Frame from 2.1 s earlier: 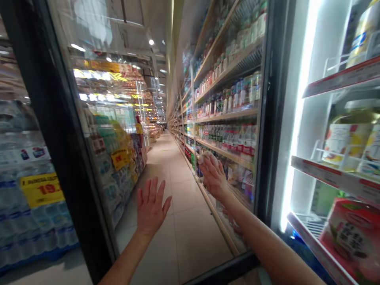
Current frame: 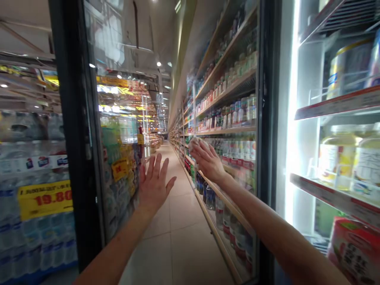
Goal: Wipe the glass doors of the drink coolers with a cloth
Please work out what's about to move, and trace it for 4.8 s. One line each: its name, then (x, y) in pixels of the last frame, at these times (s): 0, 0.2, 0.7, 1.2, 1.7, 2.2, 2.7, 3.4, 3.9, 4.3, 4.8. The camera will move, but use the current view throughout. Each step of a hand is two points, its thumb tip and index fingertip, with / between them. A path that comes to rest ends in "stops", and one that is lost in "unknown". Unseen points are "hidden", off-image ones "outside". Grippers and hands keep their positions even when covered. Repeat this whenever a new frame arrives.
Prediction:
small white cloth: (195, 146) (250, 134) (237, 117) (212, 106) (162, 115) (126, 164) (167, 190) (205, 171) (212, 183) (209, 190) (244, 183)
left hand: (173, 176)/(168, 158) (174, 177)/(169, 159) (167, 155)/(156, 135) (167, 156)/(156, 135) (142, 169)/(127, 147) (123, 177)/(109, 153) (160, 194)/(156, 176) (185, 201)/(185, 184) (186, 201)/(185, 184) (186, 201)/(185, 185) (188, 204)/(187, 188)
right hand: (203, 159)/(195, 149) (239, 139)/(241, 126) (228, 124)/(230, 112) (205, 122)/(202, 106) (168, 136)/(156, 123) (138, 180)/(123, 175) (177, 196)/(164, 192) (208, 185)/(201, 174) (212, 196)/(206, 185) (210, 203)/(203, 193) (230, 193)/(230, 181)

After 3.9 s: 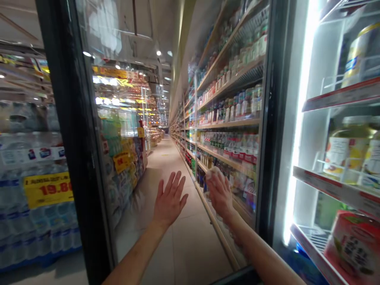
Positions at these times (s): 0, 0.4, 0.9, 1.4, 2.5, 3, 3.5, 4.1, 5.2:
small white cloth: (213, 176) (209, 182) (245, 176) (244, 176) (233, 169) (222, 160) (161, 139) (116, 234) (244, 156)
left hand: (186, 192)/(186, 176) (186, 193)/(186, 176) (189, 195)/(188, 180) (190, 196)/(187, 180) (188, 200)/(186, 184) (173, 202)/(170, 185) (144, 223)/(138, 204) (113, 238)/(99, 222) (182, 181)/(178, 162)
right hand: (213, 188)/(207, 177) (211, 195)/(204, 185) (230, 186)/(231, 174) (232, 188)/(237, 176) (225, 182)/(224, 170) (210, 178)/(209, 165) (161, 164)/(152, 150) (125, 243)/(113, 236) (238, 164)/(238, 153)

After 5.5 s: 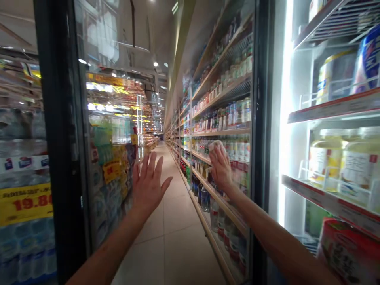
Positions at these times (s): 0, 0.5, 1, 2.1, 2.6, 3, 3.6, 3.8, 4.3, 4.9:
small white cloth: (216, 149) (223, 135) (220, 120) (169, 152) (186, 141) (168, 158) (199, 137) (167, 151) (134, 132) (133, 167)
left hand: (171, 176)/(163, 157) (168, 158)/(158, 136) unknown
right hand: (217, 163)/(213, 150) (221, 146)/(216, 133) (211, 134)/(209, 119) (181, 162)/(168, 152) (189, 157)/(180, 144) (179, 167)/(167, 156) (193, 152)/(196, 135) (170, 171)/(171, 148) (193, 160)/(191, 145) (191, 163)/(188, 149)

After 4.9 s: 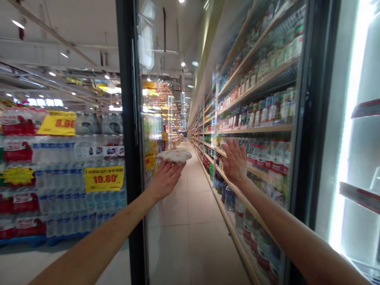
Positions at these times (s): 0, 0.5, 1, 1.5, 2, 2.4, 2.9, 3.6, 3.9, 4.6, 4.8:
small white cloth: (174, 157) (173, 121) (157, 130) (184, 165) (217, 197) (228, 185) (242, 195) (249, 177) (242, 146) (206, 160) (173, 156)
left hand: (177, 169)/(187, 160) (180, 129)/(180, 116) (172, 151)/(174, 135) (183, 180)/(192, 168) (209, 203)/(222, 195) (223, 192)/(235, 185) (238, 200)/(248, 195) (246, 189)/(256, 180) (244, 169)/(253, 158) (200, 172)/(213, 164) (174, 172)/(183, 159)
right hand: (224, 157)/(222, 143) (223, 157)/(221, 145) (224, 157)/(221, 144) (228, 161)/(227, 147) (236, 180)/(230, 167) (242, 184)/(241, 169) (258, 188)/(259, 174) (269, 188)/(273, 174) (266, 185)/(271, 170) (239, 177)/(239, 162) (230, 174)/(229, 159)

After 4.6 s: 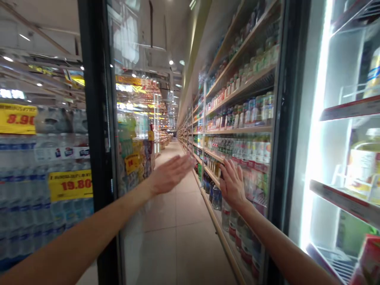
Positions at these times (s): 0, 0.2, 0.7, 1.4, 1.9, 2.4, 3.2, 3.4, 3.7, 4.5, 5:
small white cloth: (188, 162) (151, 159) (162, 200) (186, 140) (207, 162) (198, 130) (214, 152) (254, 155) (206, 165) (231, 167) (229, 142)
left hand: (181, 175)/(195, 166) (153, 176)/(162, 162) (154, 208)/(169, 200) (185, 156)/(195, 145) (200, 164)/(213, 159) (197, 146)/(207, 136) (179, 176)/(174, 151) stops
right hand: (222, 178)/(221, 163) (213, 175)/(212, 160) (207, 177)/(204, 162) (222, 174)/(220, 159) (231, 175)/(228, 161) (228, 177)/(226, 162) (212, 157)/(213, 143) (245, 153)/(256, 141) (202, 179)/(196, 167) (224, 176)/(225, 162) (221, 153)/(223, 138)

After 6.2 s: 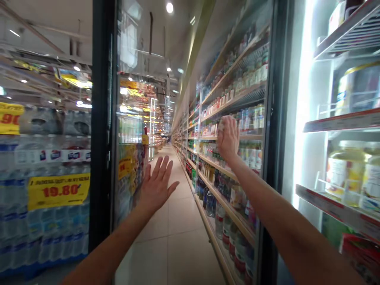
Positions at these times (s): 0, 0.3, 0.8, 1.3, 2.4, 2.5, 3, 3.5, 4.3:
small white cloth: (226, 127) (196, 148) (250, 166) (228, 189) (217, 213) (243, 209) (261, 200) (210, 185) (121, 211)
left hand: (178, 182)/(172, 162) (178, 182)/(172, 161) (175, 181)/(171, 163) (170, 224)/(167, 208) (167, 229)/(166, 213) (166, 231)/(165, 215) (157, 238)/(157, 222) (151, 242)/(154, 225) (100, 258)/(93, 239)
right hand: (216, 133)/(220, 119) (199, 156)/(192, 144) (238, 170)/(250, 160) (220, 201)/(226, 188) (216, 226)/(211, 213) (233, 217)/(238, 205) (252, 203)/(258, 194) (202, 205)/(202, 191) (127, 227)/(111, 220)

